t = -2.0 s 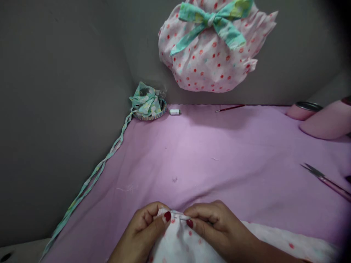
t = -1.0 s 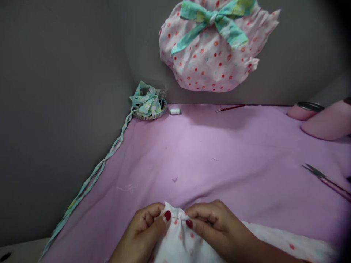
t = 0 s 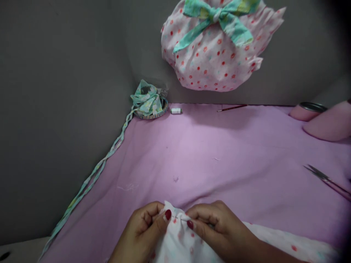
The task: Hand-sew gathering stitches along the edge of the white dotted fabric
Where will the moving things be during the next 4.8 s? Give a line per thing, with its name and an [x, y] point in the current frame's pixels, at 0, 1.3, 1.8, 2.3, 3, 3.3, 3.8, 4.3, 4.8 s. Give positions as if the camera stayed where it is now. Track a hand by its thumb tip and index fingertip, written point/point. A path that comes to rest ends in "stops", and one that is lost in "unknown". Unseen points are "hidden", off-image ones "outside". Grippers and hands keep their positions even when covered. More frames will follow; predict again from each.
left hand: [173, 211]/[173, 227] [176, 211]/[172, 224] [173, 212]/[170, 224] [175, 214]/[171, 223] [180, 217]/[175, 225] [174, 213]/[172, 223] [173, 212]/[172, 223] [176, 219]/[177, 223] [173, 211]/[171, 220]
right hand: [189, 221]/[183, 232] [190, 221]/[182, 234] [189, 223]/[181, 237] [189, 224]/[179, 230] [188, 221]/[184, 234] [188, 222]/[184, 234] [188, 224]/[180, 240] [190, 222]/[181, 236] [188, 222]/[183, 233]

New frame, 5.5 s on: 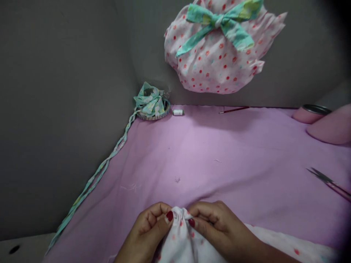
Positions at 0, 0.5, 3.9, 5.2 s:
white fabric with pink dots: [188, 247] [189, 247] [256, 261] outside
left hand: [175, 213]/[174, 222] [182, 217]/[175, 226] [187, 225]/[188, 235] [185, 226]/[187, 232]

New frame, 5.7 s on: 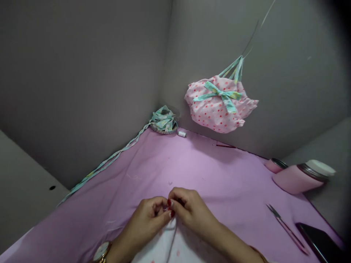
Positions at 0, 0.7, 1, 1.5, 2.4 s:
white fabric with pink dots: [181, 248] [187, 247] [187, 250] [192, 248] [211, 255]
sewing needle with white thread: hidden [171, 196] [175, 189] [181, 179] [340, 137]
left hand: [171, 211]/[170, 217] [172, 211]/[170, 223] [171, 213]/[171, 223] [175, 210]/[171, 221] [170, 201]/[166, 211]
right hand: [173, 204]/[171, 211] [170, 189]/[172, 194] [171, 206]/[174, 212] [181, 168]/[181, 174] [325, 134]/[330, 149]

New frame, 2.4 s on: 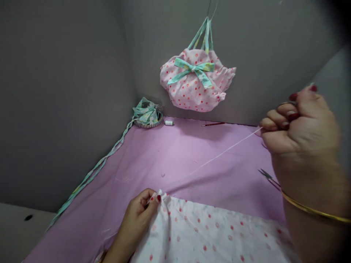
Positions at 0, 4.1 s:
white fabric with pink dots: [206, 235] outside
left hand: [160, 195]/[159, 205] [155, 190]/[151, 203]

